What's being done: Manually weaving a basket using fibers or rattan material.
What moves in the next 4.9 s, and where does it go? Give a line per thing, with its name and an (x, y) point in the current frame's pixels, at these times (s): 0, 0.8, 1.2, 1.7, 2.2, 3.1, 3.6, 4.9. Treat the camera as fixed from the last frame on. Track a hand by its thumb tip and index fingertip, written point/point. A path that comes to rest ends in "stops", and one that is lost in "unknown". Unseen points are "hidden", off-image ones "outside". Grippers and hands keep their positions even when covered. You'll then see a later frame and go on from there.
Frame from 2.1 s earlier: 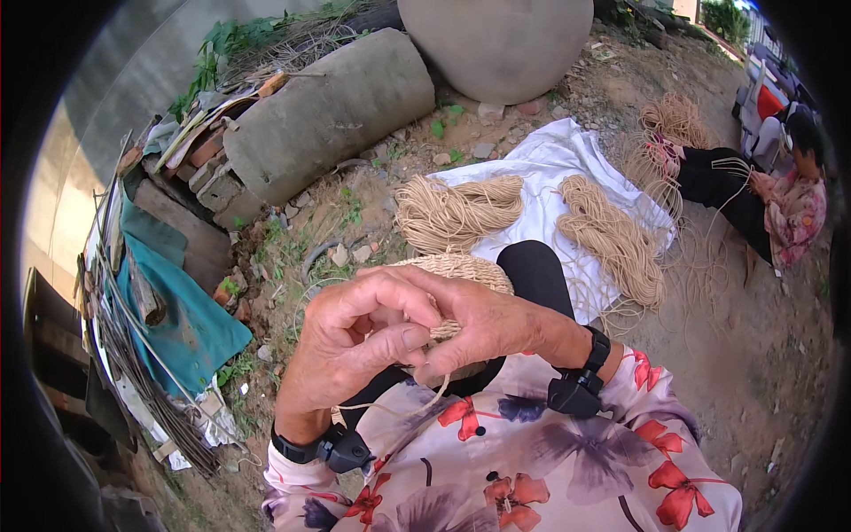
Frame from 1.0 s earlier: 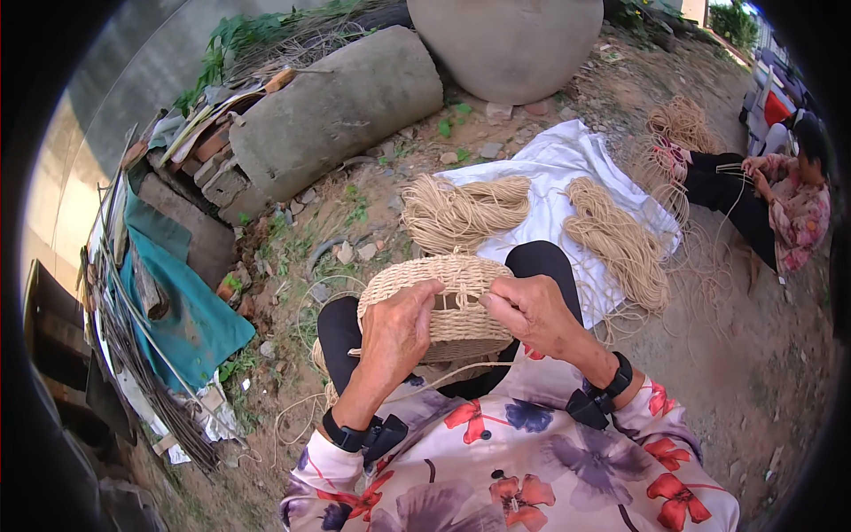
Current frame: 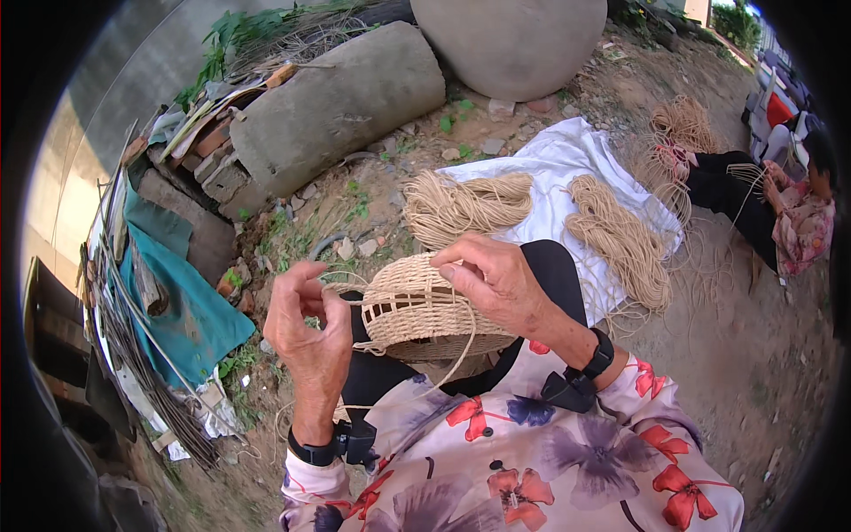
woven straw basket: (432, 309) (428, 310) (455, 287) (458, 282) (448, 298) (452, 307) (397, 318) (443, 302)
tan weaving cord strand: (469, 339) (452, 358) (433, 374) (435, 367) (445, 338) (460, 313) (438, 395) (444, 383)
left hand: (327, 296)/(322, 267) (401, 310)/(409, 269) (406, 312)/(391, 276) (399, 317)/(383, 270) (373, 312)/(363, 286) (283, 324)/(279, 317) (362, 319)/(350, 289) (427, 332)/(429, 325)
right hand: (447, 270)/(443, 267) (434, 284)/(439, 283) (417, 324)/(417, 312) (426, 315)/(432, 309) (488, 270)/(489, 269) (497, 275)/(499, 268) (402, 307)/(374, 283) (449, 324)/(457, 321)

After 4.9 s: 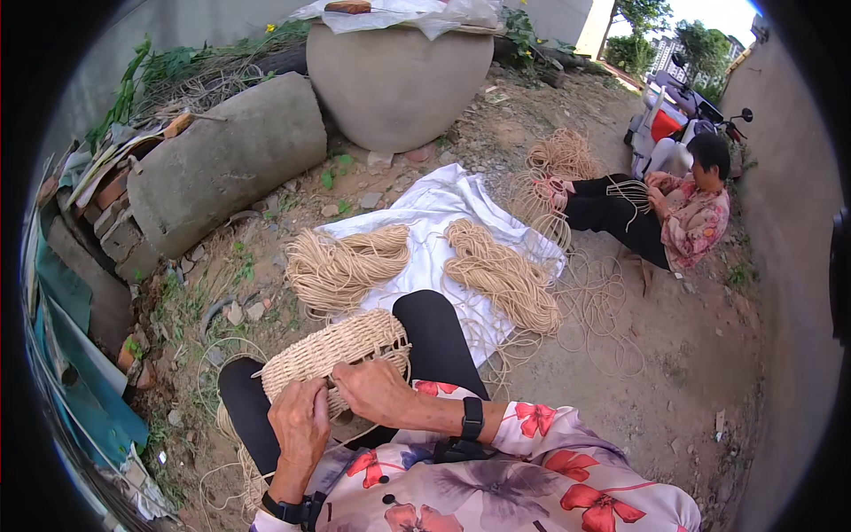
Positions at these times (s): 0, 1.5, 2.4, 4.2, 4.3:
tan weaving cord strand: (348, 439) (403, 382) (382, 418) (358, 412) (357, 413)
left hand: (323, 392)/(323, 385) (257, 385)/(251, 377) (278, 404)/(282, 412) (272, 388)/(269, 390) (257, 389)/(254, 391)
right hand: (342, 382)/(350, 378) (407, 315)/(403, 306) (412, 359)/(409, 340) (433, 354)/(431, 342) (433, 354)/(432, 342)

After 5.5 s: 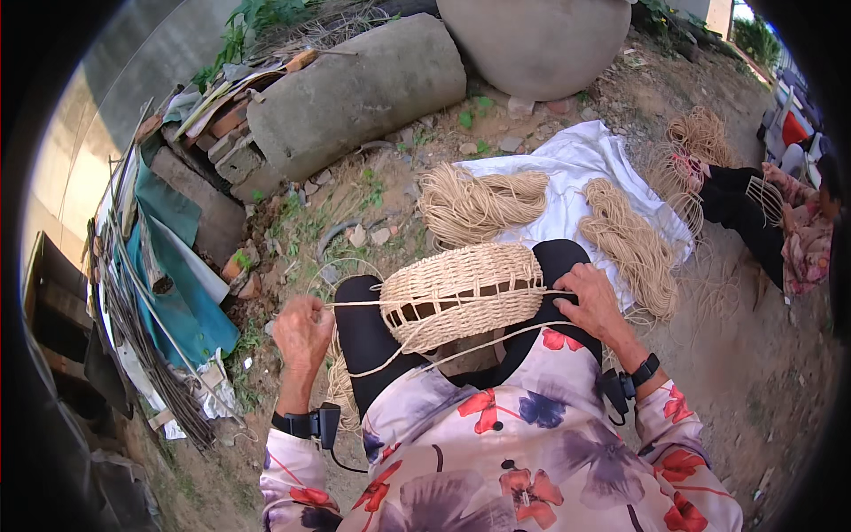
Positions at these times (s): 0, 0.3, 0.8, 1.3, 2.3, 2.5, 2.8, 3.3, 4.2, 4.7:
tan weaving cord strand: (445, 301) (433, 307) (445, 300) (221, 344) (418, 410) (429, 372) (422, 367) (445, 366) (490, 356) (477, 379)
left hand: (320, 312)/(317, 314) (252, 346)/(248, 339) (346, 315)/(345, 314) (237, 374)/(237, 367) (437, 379)/(454, 358) (425, 339)/(433, 323) (400, 303)/(399, 288) (421, 322)/(420, 285) (503, 294)/(515, 256) (432, 259)/(418, 216)
right hand: (560, 304)/(560, 291) (556, 298)/(558, 287) (558, 297)/(562, 289) (564, 291)/(562, 283) (418, 343)/(399, 330) (422, 320)/(407, 303) (434, 317)/(418, 294) (452, 307)/(453, 303) (520, 291)/(521, 287) (479, 288)/(471, 270)

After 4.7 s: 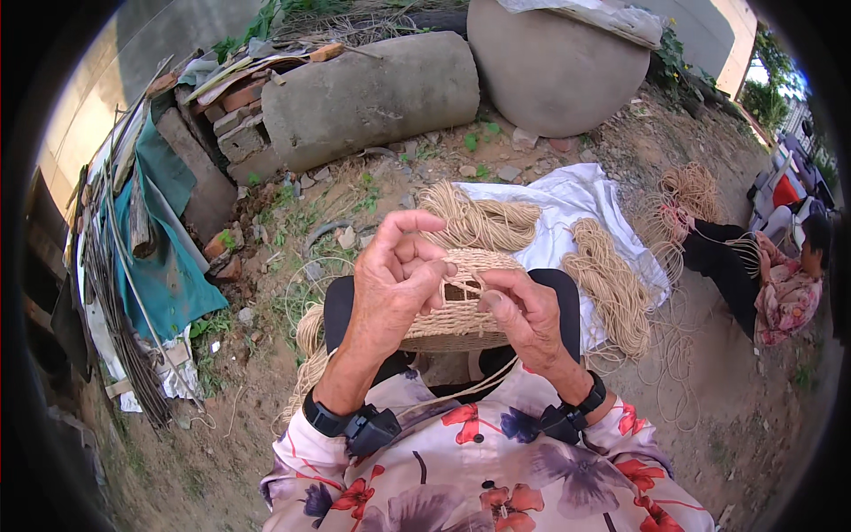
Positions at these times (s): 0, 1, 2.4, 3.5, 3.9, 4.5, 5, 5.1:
tan weaving cord strand: (472, 386) (480, 382) (463, 386) (442, 302) (415, 299) (536, 324) (517, 326) (510, 319)
left hand: (447, 267)/(440, 225) (447, 304)/(465, 265) (404, 293)/(406, 262) (346, 284)/(346, 261) (204, 334)/(198, 319) (386, 304)/(381, 307) (371, 307)/(365, 309) (294, 293)/(291, 304)
right hand: (484, 300)/(477, 284) (485, 289)/(492, 291) (471, 289)/(472, 286) (518, 293)/(522, 291) (618, 237)/(613, 249) (543, 282)/(542, 288) (548, 285)/(546, 290) (553, 285)/(551, 292)

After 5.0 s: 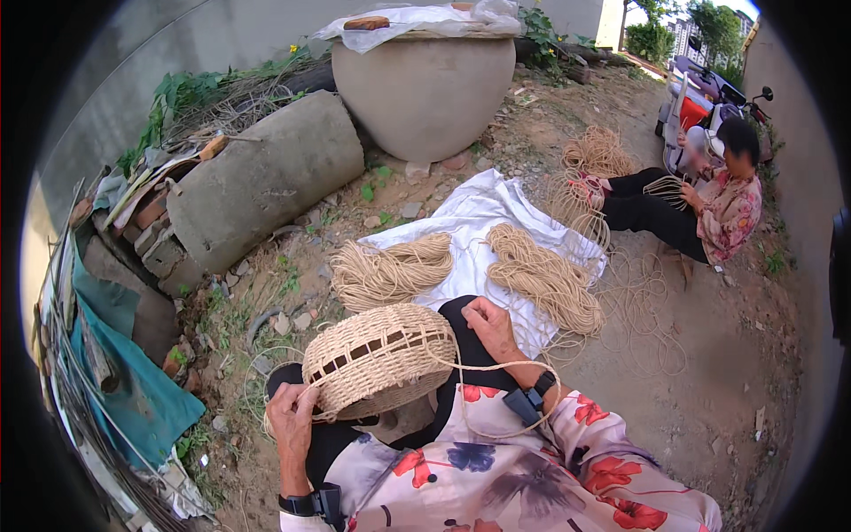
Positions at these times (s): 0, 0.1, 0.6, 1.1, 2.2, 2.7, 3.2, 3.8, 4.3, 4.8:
woven straw basket: (379, 359) (379, 359) (375, 362) (376, 363) (369, 364) (374, 365) (357, 373) (367, 365) stops
tan weaving cord strand: (445, 362) (437, 357) (412, 344) (401, 349) (301, 403) (363, 345) (297, 436) (385, 416) (403, 419) (412, 380)
left hand: (307, 392)/(303, 395) (241, 399)/(244, 410) (307, 404)/(297, 387) (316, 393)/(314, 394) (324, 425)/(315, 419) (322, 414)/(312, 394) (281, 413)/(273, 393) (341, 362)/(339, 353) (354, 364)/(353, 361) (335, 368)/(333, 366)
right hand: (463, 311)/(464, 316) (468, 310)/(469, 316) (452, 336)/(447, 332) (502, 290)/(482, 289) (404, 349)/(394, 340) (448, 329)/(435, 325) (382, 356)/(362, 296) (383, 350)/(386, 349) (374, 357)/(371, 360) (380, 316)/(378, 301)

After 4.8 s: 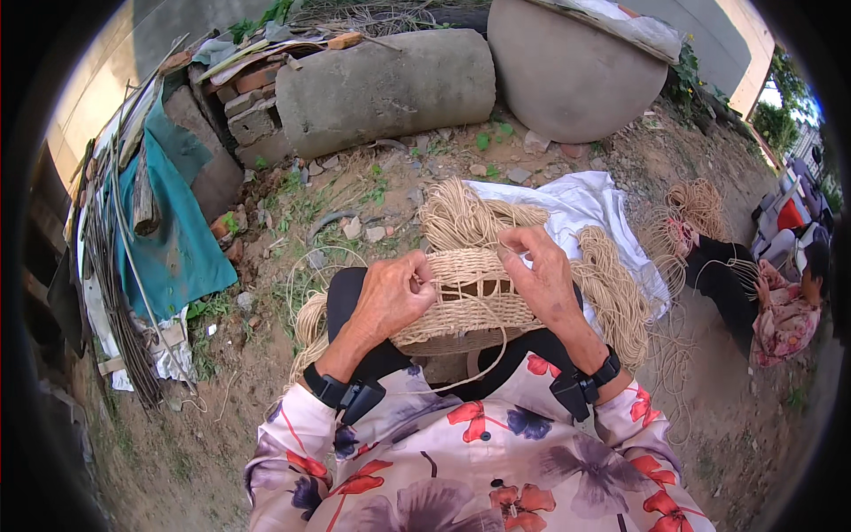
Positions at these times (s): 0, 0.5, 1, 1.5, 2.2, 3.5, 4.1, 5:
woven straw basket: (468, 301) (449, 301) (451, 298) (460, 294) (438, 300) (470, 303) (477, 299) (450, 296)
tan weaving cord strand: (500, 332) (428, 362) (434, 362) (440, 361) (480, 342) (568, 302) (572, 310) (486, 357)
left hand: (427, 288)/(426, 285) (393, 279)/(387, 260) (419, 299)/(428, 269) (423, 311)/(441, 256) (458, 293)/(476, 265) (437, 262)/(438, 247) (432, 274)/(428, 245) (433, 309)/(456, 266)
right hand: (502, 258)/(502, 243) (418, 307)/(409, 274) (460, 295)/(462, 294) (447, 296)/(455, 298) (524, 289)/(519, 299) (637, 322)/(643, 309) (450, 311)/(448, 262) (471, 292)/(472, 291)

